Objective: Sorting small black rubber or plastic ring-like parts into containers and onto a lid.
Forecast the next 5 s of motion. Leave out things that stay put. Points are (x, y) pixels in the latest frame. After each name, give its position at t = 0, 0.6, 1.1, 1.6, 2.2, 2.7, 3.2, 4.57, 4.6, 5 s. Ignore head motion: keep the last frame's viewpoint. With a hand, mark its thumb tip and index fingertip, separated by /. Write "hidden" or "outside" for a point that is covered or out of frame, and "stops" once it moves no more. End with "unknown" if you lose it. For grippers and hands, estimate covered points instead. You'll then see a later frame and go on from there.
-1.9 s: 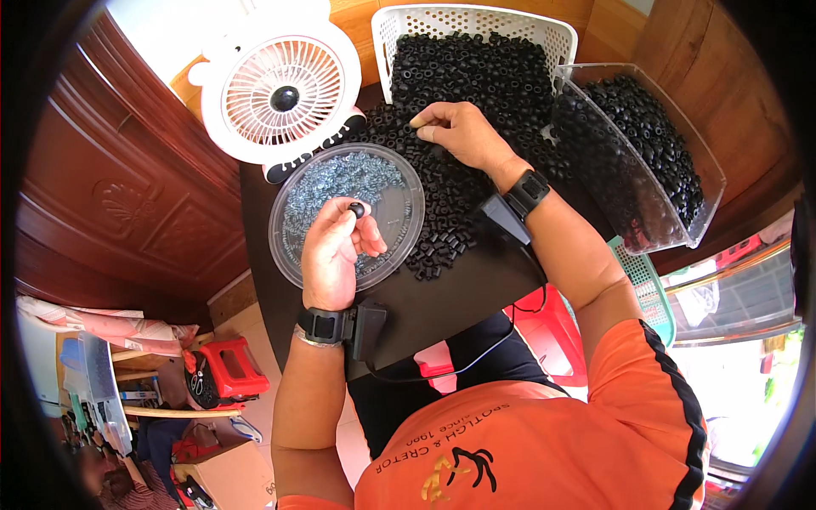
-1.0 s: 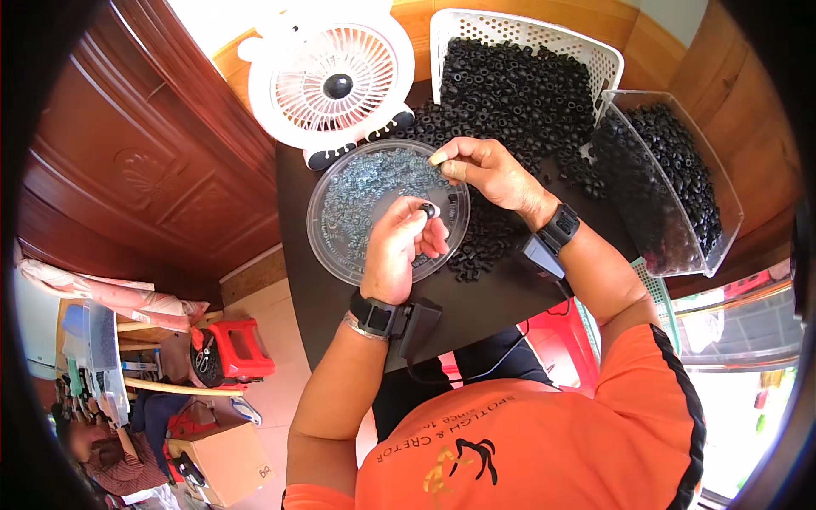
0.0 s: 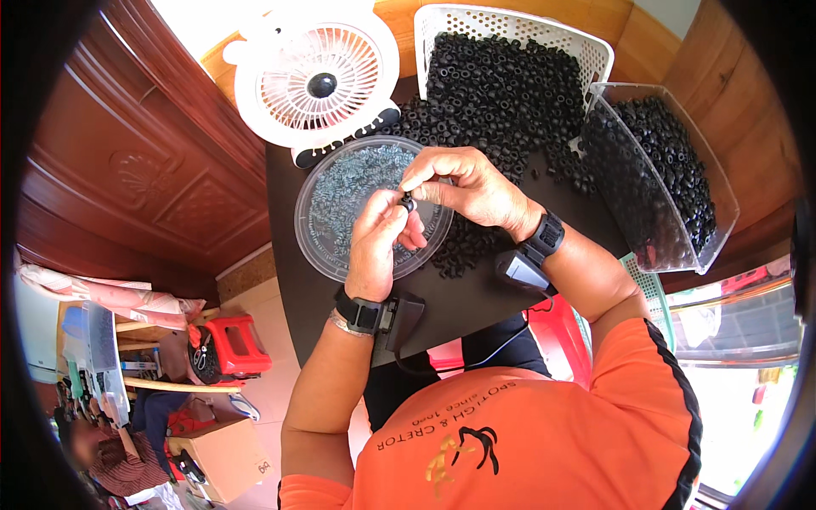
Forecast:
left hand: (399, 205)/(412, 201) (399, 205)/(413, 205) (400, 205)/(412, 202) (395, 206)/(410, 205) (382, 200)/(406, 190) (377, 201)/(403, 194) (385, 205)/(420, 203) (374, 203)/(400, 208) stops
right hand: (417, 192)/(409, 189) (417, 192)/(408, 183) (418, 192)/(407, 181) (413, 198)/(406, 186) (408, 219)/(393, 196) (401, 225)/(393, 192) (405, 227)/(401, 192) (550, 81)/(551, 77) (533, 88)/(532, 86) (480, 142)/(481, 139)

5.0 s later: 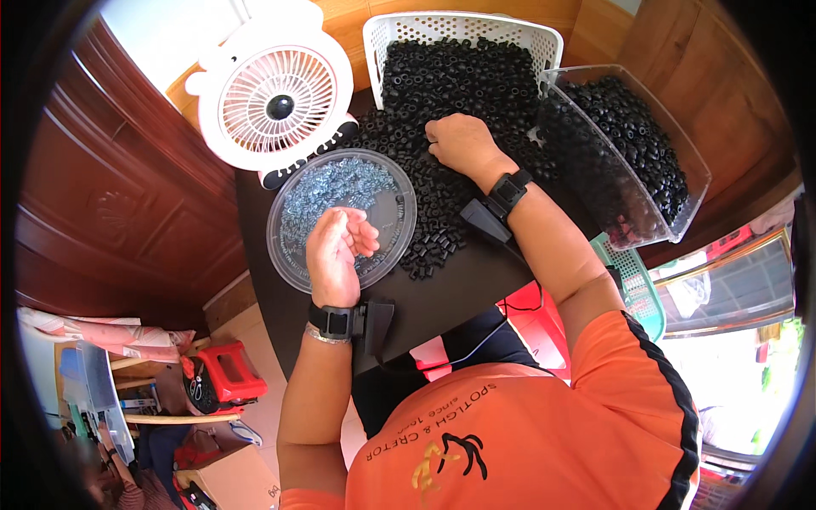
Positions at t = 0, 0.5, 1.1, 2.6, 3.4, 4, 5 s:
black plastic cap: hidden (364, 200) (365, 210) (333, 208) (364, 213) (338, 209) (370, 215)
left hand: (337, 214)/(361, 215) (342, 211)/(366, 206) (350, 212)/(366, 206) (326, 212)/(340, 210) (359, 214)/(372, 209) (332, 213)/(345, 210) (360, 214)/(375, 215)
right hand: (439, 144)/(439, 142) (375, 208)/(358, 187) (371, 222)/(361, 201) (388, 225)/(386, 217) (360, 203)/(359, 204) (401, 206)/(403, 197) (366, 196)/(363, 195)

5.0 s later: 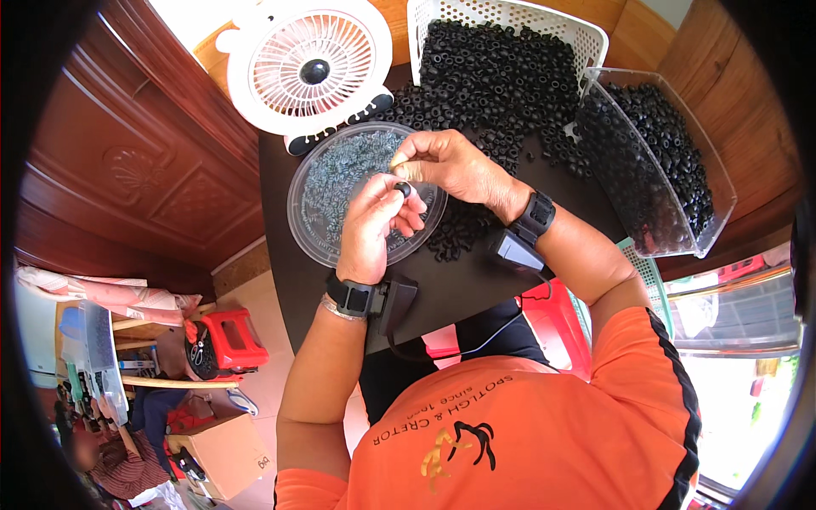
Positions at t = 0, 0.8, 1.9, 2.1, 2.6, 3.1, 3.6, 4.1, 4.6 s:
small black ring insert: hidden (398, 177) (408, 191) (403, 188) (389, 180) hidden hidden hidden hidden
left hand: (392, 187)/(407, 191) (393, 193)/(410, 196) (403, 199)/(414, 200) (403, 198)/(414, 199) (378, 190)/(399, 182) (376, 183)/(399, 187) (380, 188)/(409, 198) (381, 191)/(414, 190) (371, 187)/(400, 189)
right hand: (399, 169)/(396, 169) (405, 174)/(396, 175) (410, 187)/(406, 188) (408, 184)/(407, 186) (397, 210)/(385, 174) (395, 215)/(385, 178) (398, 206)/(393, 176) (399, 213)/(395, 187) (398, 193)/(402, 167)

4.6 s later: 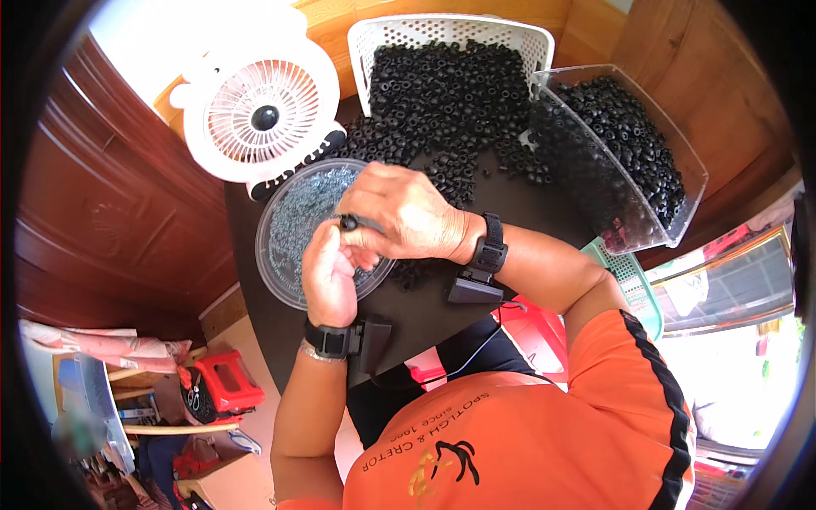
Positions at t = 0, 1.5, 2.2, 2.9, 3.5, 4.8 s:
black plastic cap: hidden hidden (379, 176) (329, 219) (307, 217) (344, 221)
left hand: (328, 228)/(356, 225) (332, 227)/(354, 230) (332, 225)/(354, 226) (315, 221)/(335, 221) (296, 222)/(313, 217) (333, 224)/(351, 221)
right hand: (353, 231)/(353, 205) (442, 155)/(430, 151) (389, 186)/(382, 167) (357, 227)/(348, 212) (370, 237)/(364, 235) (352, 203)/(348, 197)

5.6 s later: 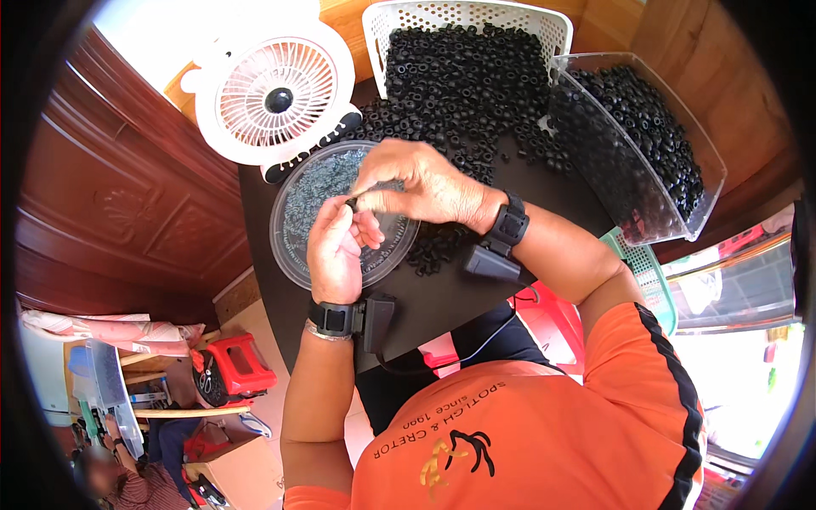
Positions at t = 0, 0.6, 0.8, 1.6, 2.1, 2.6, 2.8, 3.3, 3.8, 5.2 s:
black plastic cap: (352, 204) (347, 203) (355, 207) (362, 209) (370, 209) (376, 212) (377, 214) (362, 207) (363, 211) hidden
left hand: (339, 208)/(358, 201) (336, 207)/(353, 202) (342, 209)/(359, 205) (352, 209)/(369, 210) (359, 208)/(374, 213) (365, 209)/(380, 215) (367, 210)/(383, 217) (349, 207)/(368, 201) (347, 203)/(372, 198) (346, 210)/(372, 211)
right hand: (368, 198)/(365, 186) (444, 144)/(441, 143) (424, 143)/(422, 138) (372, 190)/(361, 185) (376, 194)/(368, 191) (376, 201)/(368, 197) (376, 203)/(370, 199) (366, 224)/(356, 194) (370, 224)/(358, 195) (515, 54)/(519, 41)

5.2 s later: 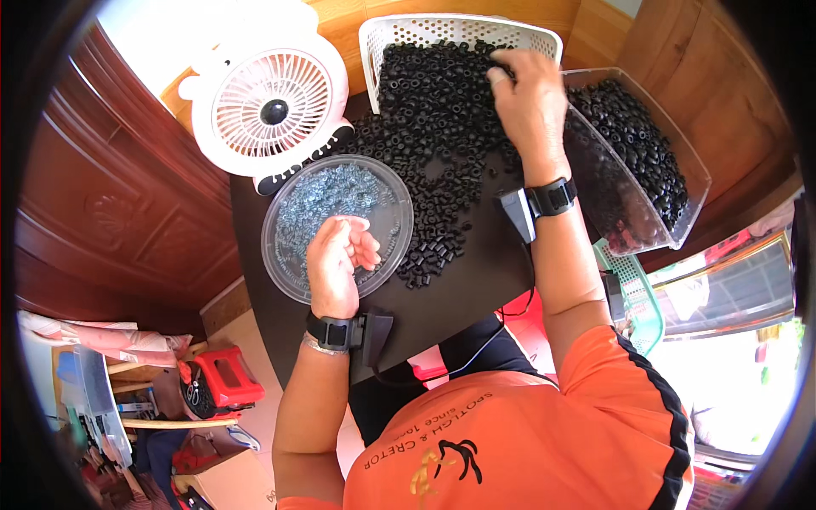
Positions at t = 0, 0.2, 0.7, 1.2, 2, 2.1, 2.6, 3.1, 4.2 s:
black plastic cap: hidden hidden (380, 174) (359, 218) (305, 217) (309, 214) (324, 215) (313, 215) (345, 221)
left hand: (339, 224)/(364, 225) (339, 224)/(363, 225) (340, 221)/(359, 220) (347, 219)/(365, 216) (296, 219)/(313, 215) (300, 218)/(315, 215) (312, 217)/(325, 213) (303, 217)/(315, 212) (335, 221)/(351, 221)
right hand: (505, 72)/(509, 59) (448, 146)/(453, 139) (393, 184)/(385, 165) (366, 233)/(352, 210) (377, 214)/(370, 209) (375, 219)/(369, 214) (367, 204)/(370, 200) (372, 239)/(369, 233) (359, 215)/(357, 209)

